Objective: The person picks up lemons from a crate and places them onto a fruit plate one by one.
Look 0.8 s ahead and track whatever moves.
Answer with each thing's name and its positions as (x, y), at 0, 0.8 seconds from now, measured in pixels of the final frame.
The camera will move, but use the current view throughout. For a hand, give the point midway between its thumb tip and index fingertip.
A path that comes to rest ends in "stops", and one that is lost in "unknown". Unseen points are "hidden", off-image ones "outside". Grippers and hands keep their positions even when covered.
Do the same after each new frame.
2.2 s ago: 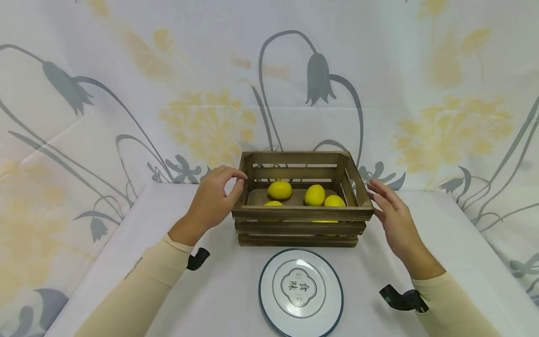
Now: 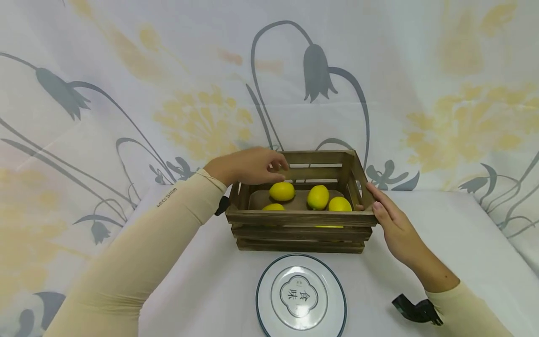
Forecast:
left hand: (289, 176) (305, 170)

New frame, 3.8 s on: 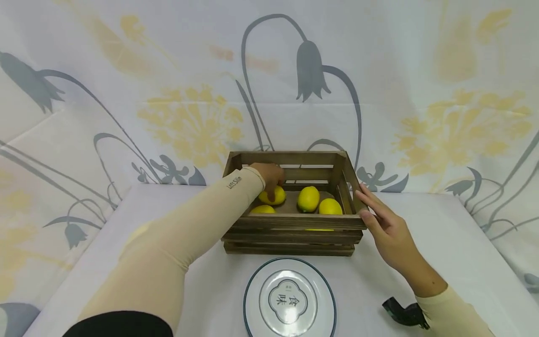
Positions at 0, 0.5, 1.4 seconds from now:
yellow lemon: (272, 195) (273, 196) (297, 168)
left hand: (279, 195) (280, 196) (301, 170)

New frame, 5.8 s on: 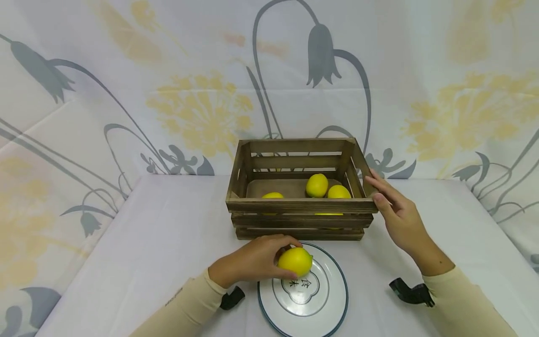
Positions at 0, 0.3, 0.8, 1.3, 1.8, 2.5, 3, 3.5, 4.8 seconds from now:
left hand: (303, 262) (303, 259) (302, 257) (299, 245) (306, 229) (288, 184) (286, 166) (307, 151) (338, 140)

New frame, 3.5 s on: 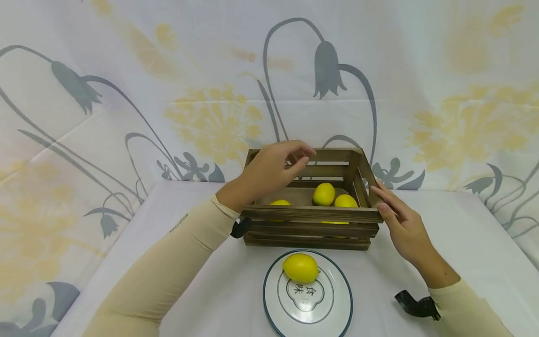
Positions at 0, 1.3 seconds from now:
left hand: (312, 160) (344, 149)

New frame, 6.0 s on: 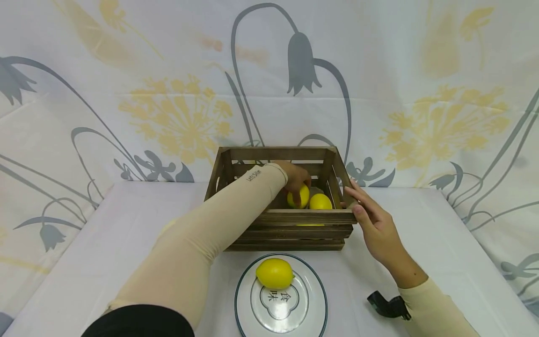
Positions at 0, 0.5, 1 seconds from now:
yellow lemon: (298, 196) (296, 197) (298, 179)
left hand: (307, 196) (305, 197) (306, 181)

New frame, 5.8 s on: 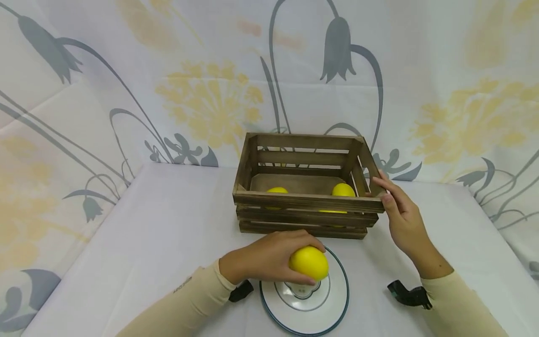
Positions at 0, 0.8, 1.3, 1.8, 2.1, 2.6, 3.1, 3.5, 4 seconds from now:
yellow lemon: (309, 264) (316, 274) (318, 278) (318, 281) (318, 281) (319, 281) (321, 276) (324, 271) (325, 267)
left hand: (322, 266) (324, 277) (327, 279) (327, 281) (327, 280) (328, 279) (328, 274) (327, 270) (326, 268)

